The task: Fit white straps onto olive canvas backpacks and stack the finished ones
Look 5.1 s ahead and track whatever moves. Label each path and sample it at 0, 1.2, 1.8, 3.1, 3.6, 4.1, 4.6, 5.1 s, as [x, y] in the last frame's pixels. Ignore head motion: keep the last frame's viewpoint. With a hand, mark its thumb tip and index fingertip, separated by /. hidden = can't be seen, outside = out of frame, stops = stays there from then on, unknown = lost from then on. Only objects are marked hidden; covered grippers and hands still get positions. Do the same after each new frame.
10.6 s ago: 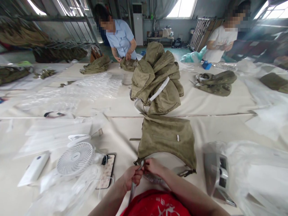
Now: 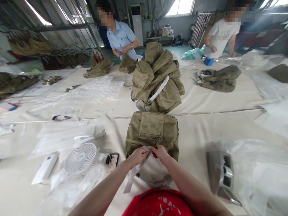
white strap strip: [135, 171] [145, 157] [146, 156] hidden [147, 158] [152, 163] [149, 164] [150, 160]
left hand: [149, 152]/[146, 160] [159, 138]/[156, 145] [160, 138]/[158, 142] [157, 148]/[159, 146] [133, 181]/[135, 181] [161, 146]/[160, 150] [159, 144]/[159, 150] [158, 145]/[158, 147]
right hand: [148, 146]/[153, 151] [162, 141]/[158, 139] [163, 142]/[159, 140] [158, 139]/[161, 145] [159, 139]/[162, 144] [161, 139]/[163, 145] [161, 145]/[163, 149] [240, 187]/[236, 190]

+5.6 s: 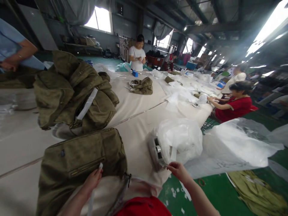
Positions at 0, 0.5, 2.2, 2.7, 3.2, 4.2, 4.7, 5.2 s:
white strap strip: [92, 195] [91, 196] [85, 210] [88, 210] [86, 213] outside [93, 205] [104, 196]
left hand: [103, 165]/[103, 173] [103, 167]/[103, 173] [96, 170]/[98, 178] [97, 172]/[102, 174] [95, 181]/[100, 175] [97, 176]/[96, 177] [88, 182]/[101, 183] outside
right hand: [166, 166]/[167, 170] [170, 172]/[170, 176] [102, 174]/[101, 176] [103, 169]/[104, 174] [95, 169]/[100, 171] [98, 171]/[99, 176] [98, 168]/[95, 173] [102, 163]/[101, 169]

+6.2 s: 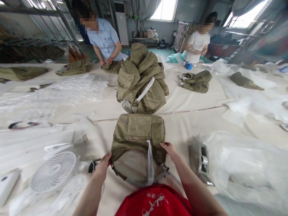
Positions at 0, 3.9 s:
olive canvas backpack: [139, 136] [149, 145]
left hand: [111, 154]/[112, 153] [139, 173]/[138, 177]
right hand: [160, 144]/[161, 145] [166, 144]/[167, 144]

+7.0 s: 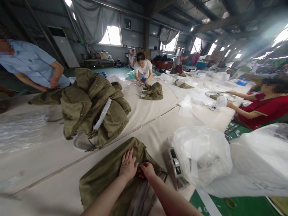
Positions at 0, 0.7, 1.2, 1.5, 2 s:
left hand: [137, 164]/[136, 160] [138, 162]/[138, 157] [136, 161]/[137, 157] [137, 161]/[136, 154] [129, 190]/[128, 174]

